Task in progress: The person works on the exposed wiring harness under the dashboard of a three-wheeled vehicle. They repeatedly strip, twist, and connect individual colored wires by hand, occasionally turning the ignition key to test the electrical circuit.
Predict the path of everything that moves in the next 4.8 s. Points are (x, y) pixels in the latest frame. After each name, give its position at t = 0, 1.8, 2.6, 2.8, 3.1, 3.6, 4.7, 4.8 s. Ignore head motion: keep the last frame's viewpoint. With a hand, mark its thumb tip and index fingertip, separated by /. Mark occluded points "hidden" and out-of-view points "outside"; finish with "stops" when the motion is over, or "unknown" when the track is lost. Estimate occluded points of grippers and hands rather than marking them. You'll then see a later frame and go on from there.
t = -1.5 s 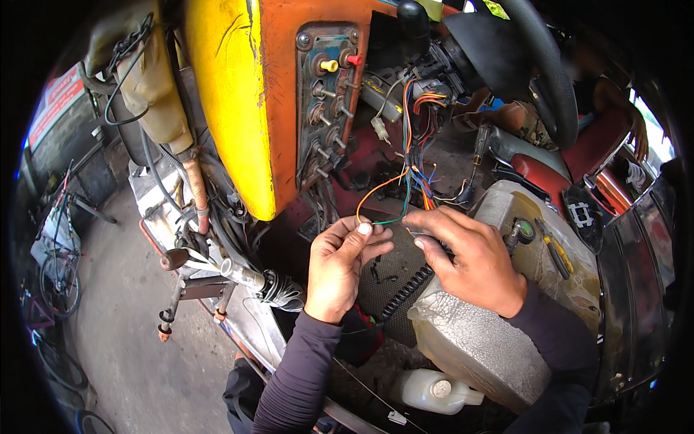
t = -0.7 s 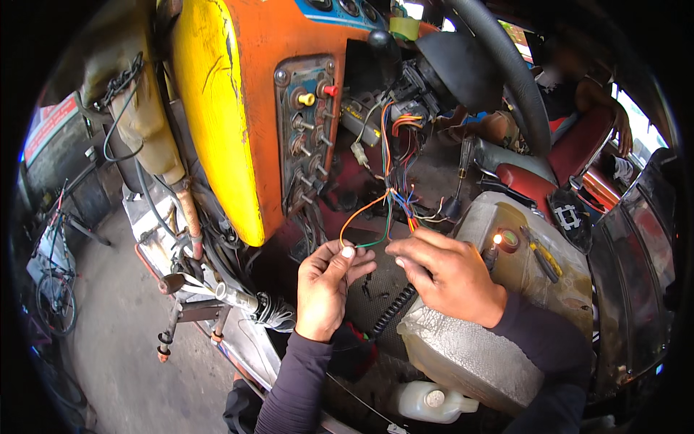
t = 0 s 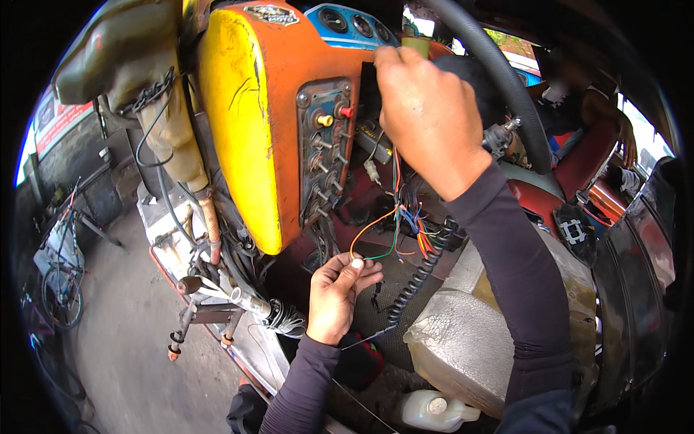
test light with black coiled cord: (423, 271) (418, 302) (442, 265) (437, 284) (425, 299) (420, 300) (432, 295) (430, 294)
right hand: (395, 87)/(395, 66) (427, 261)/(419, 239) (424, 101)/(397, 54) (434, 166)/(422, 122) (436, 263)/(429, 239) (426, 260)/(421, 250) (436, 258)/(427, 238) (429, 258)/(422, 242)

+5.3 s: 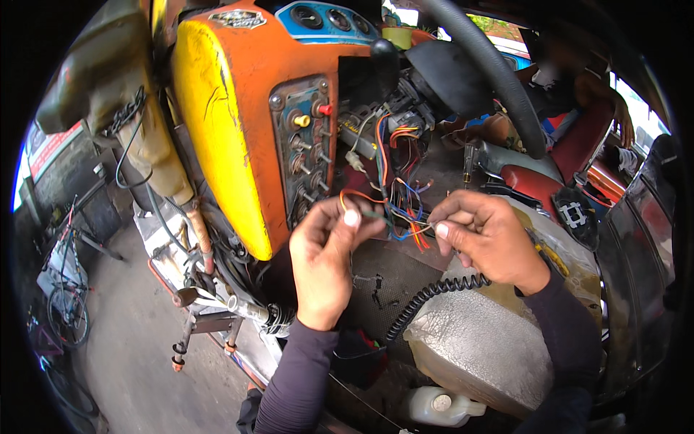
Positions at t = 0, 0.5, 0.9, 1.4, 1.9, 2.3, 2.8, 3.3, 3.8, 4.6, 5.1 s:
multicolored wiring harness: (397, 201) (398, 146) (399, 144) (393, 133) (397, 208) (390, 212) (386, 209) (388, 210) (387, 209) (389, 210) (393, 206)
test light with black coiled cord: (440, 288) (463, 280) (467, 281) (460, 292) (421, 302) (407, 306) (398, 310) (388, 317) (387, 315) (386, 326) (391, 328)
left hand: (352, 208)/(360, 205) (351, 80)/(359, 77) (357, 80)/(364, 76) (347, 74)/(352, 71) (330, 240)/(340, 232) (350, 271)/(356, 274) (351, 278)/(356, 278) (355, 281)/(361, 280) (358, 281)/(364, 281) (357, 280)/(364, 280) (365, 284)/(373, 282)
right hand: (440, 229)/(433, 226) (457, 184)/(450, 182) (459, 185)/(451, 182) (443, 191)/(436, 180) (435, 254)/(429, 244) (426, 266)/(419, 259) (408, 278)/(401, 266) (403, 295)/(390, 278) (402, 292)/(391, 276) (402, 317)/(381, 293) (391, 300)/(374, 273)

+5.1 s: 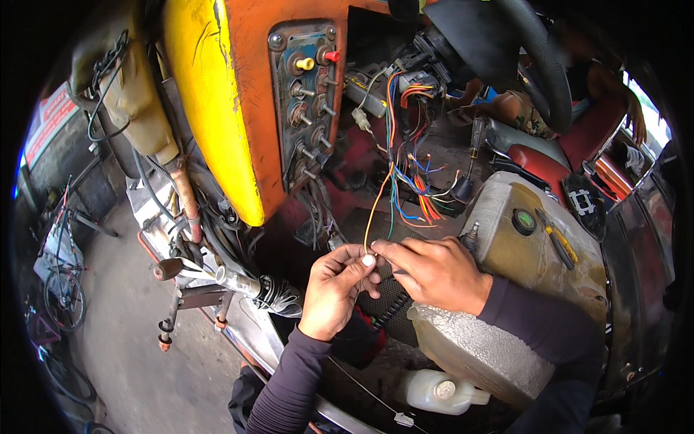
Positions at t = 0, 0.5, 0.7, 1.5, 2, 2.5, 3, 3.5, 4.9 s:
test light with black coiled cord: (395, 306) (395, 305) (396, 302) (396, 304) (395, 305) (397, 303) (403, 292) (407, 280) (393, 293)
left hand: (368, 256)/(377, 254) (360, 253)/(370, 251) (352, 250)/(363, 249) (347, 247)/(358, 246) (347, 247)/(357, 249) (348, 247)/(360, 248) (354, 249)/(365, 250) (351, 249)/(359, 250) (378, 251)/(387, 251)
right hand: (395, 275)/(378, 244) (397, 271)/(386, 248) (398, 271)/(387, 249) (403, 262)/(387, 243) (403, 266)/(385, 238) (416, 250)/(405, 217) (419, 248)/(403, 231) (436, 240)/(428, 216) (401, 254)/(394, 245)

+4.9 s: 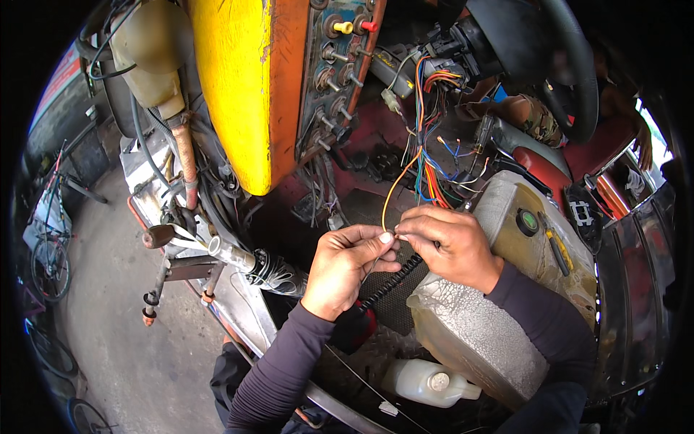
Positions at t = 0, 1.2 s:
test light with black coiled cord: (396, 279) (426, 278)
left hand: (383, 234)/(392, 235) (362, 222)/(364, 224)
right hand: (407, 239)/(402, 229) (445, 223)/(439, 191)

